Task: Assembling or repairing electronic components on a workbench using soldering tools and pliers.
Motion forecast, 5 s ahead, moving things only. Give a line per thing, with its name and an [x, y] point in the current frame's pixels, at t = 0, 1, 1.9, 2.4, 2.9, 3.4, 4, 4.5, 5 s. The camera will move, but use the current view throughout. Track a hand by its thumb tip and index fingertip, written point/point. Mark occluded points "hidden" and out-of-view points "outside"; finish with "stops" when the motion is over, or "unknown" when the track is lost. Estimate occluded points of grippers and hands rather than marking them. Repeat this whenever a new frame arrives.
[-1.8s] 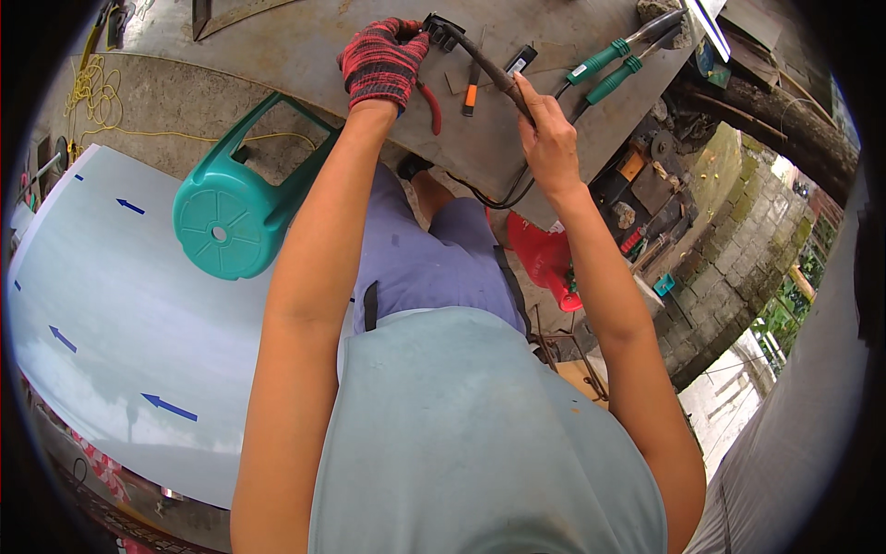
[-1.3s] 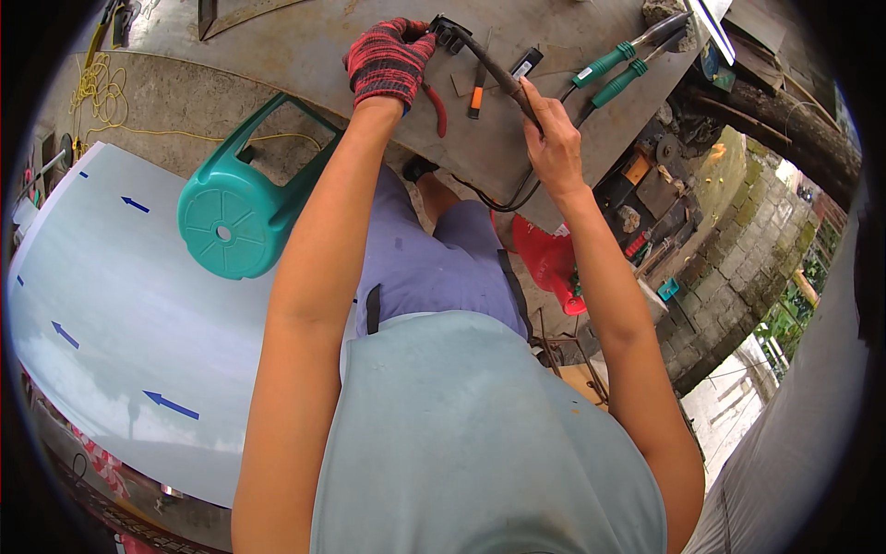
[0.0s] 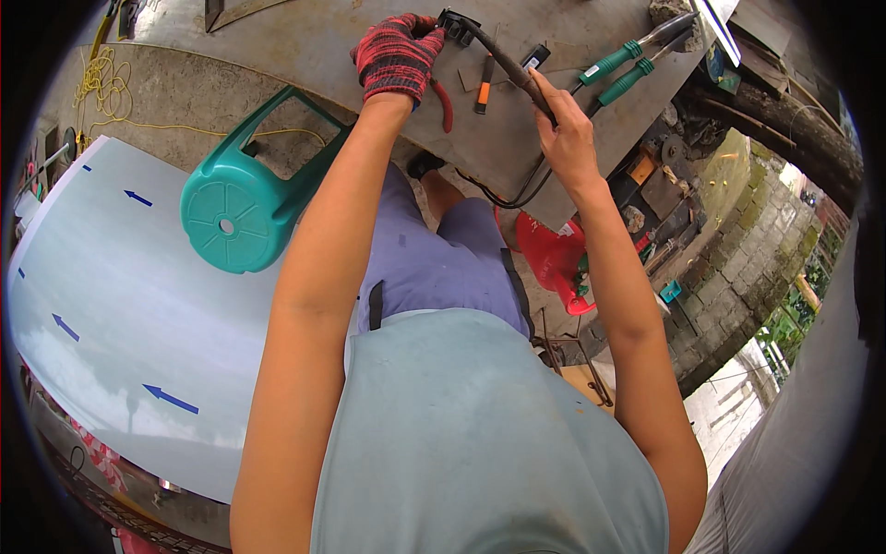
left hand: [443, 31]/[430, 23] [440, 30]/[423, 22] [440, 30]/[425, 22] [442, 28]/[425, 22] [443, 30]/[424, 23] [442, 30]/[425, 23] [442, 29]/[425, 22] [444, 30]/[426, 24] outside/[425, 8]

